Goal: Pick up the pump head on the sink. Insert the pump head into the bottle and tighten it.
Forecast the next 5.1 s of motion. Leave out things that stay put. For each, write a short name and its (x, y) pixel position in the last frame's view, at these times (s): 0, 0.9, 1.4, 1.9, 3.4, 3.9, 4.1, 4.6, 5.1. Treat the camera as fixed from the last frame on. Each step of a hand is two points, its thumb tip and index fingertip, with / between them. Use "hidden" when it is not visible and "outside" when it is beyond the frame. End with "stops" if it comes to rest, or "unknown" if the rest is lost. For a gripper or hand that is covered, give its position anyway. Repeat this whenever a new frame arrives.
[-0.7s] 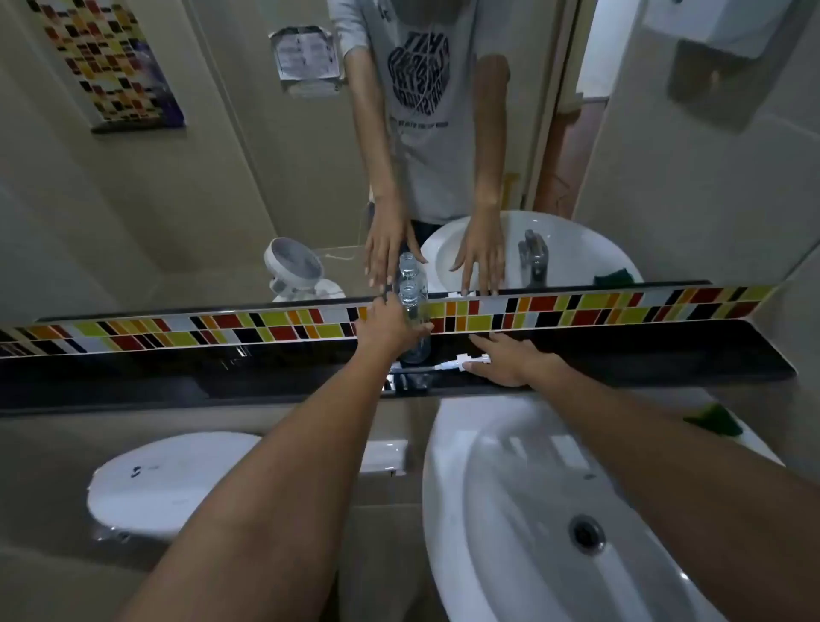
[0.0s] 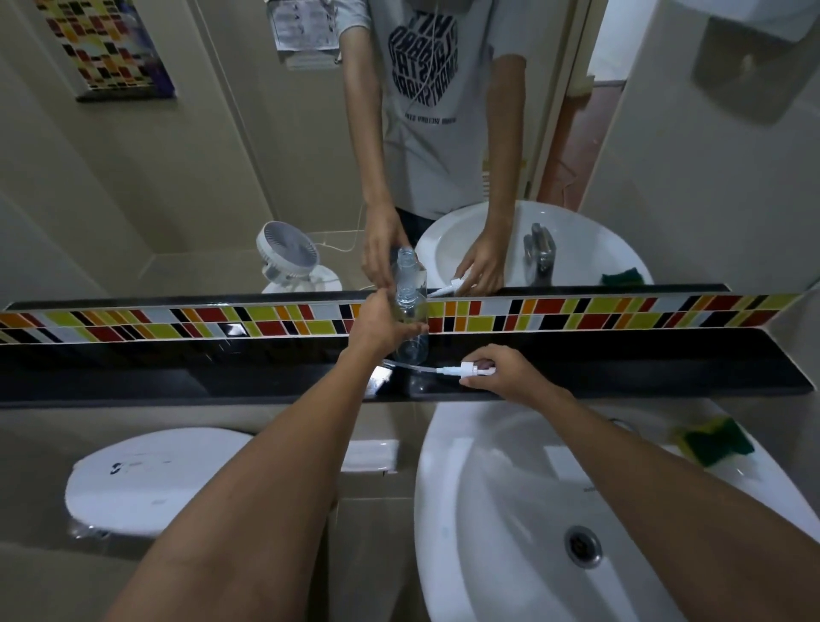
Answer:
white pump head with dip tube: (466, 369) (490, 250) (446, 185) (415, 192) (407, 282) stops
left hand: (430, 331)/(402, 303) (424, 338)/(409, 309) (423, 340)/(409, 308) stops
right hand: (463, 384)/(465, 367) (486, 272)/(489, 236) (441, 209)/(441, 183) (412, 215)/(412, 197) (394, 303)/(410, 285) (392, 309)/(401, 278) (408, 308)/(416, 287) (418, 293)/(419, 282) (411, 294)/(416, 281)

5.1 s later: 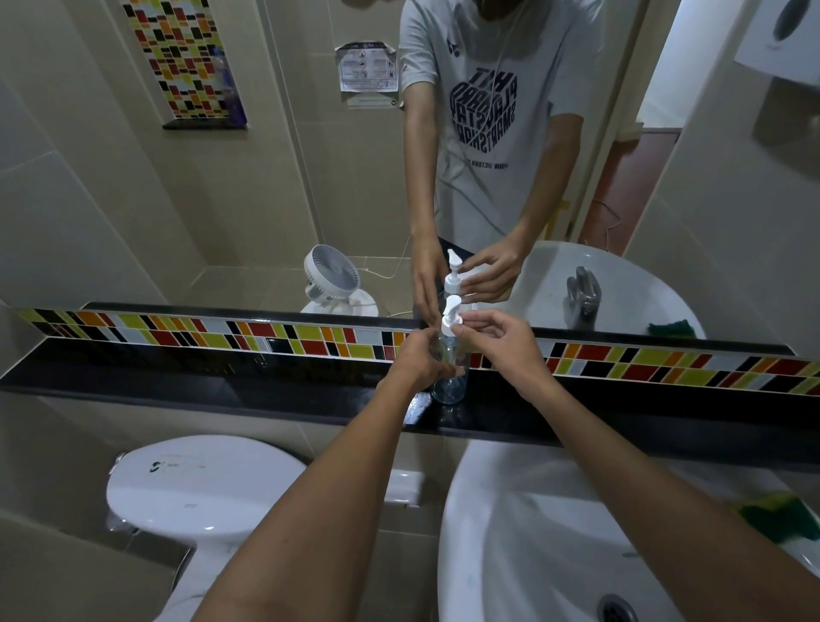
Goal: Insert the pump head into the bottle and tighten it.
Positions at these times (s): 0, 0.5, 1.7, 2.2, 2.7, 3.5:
right hand: (454, 331)/(460, 318) (460, 332)/(465, 317) (442, 339)/(448, 312) (445, 336)/(449, 321) (439, 337)/(448, 316) (451, 303)/(446, 307)

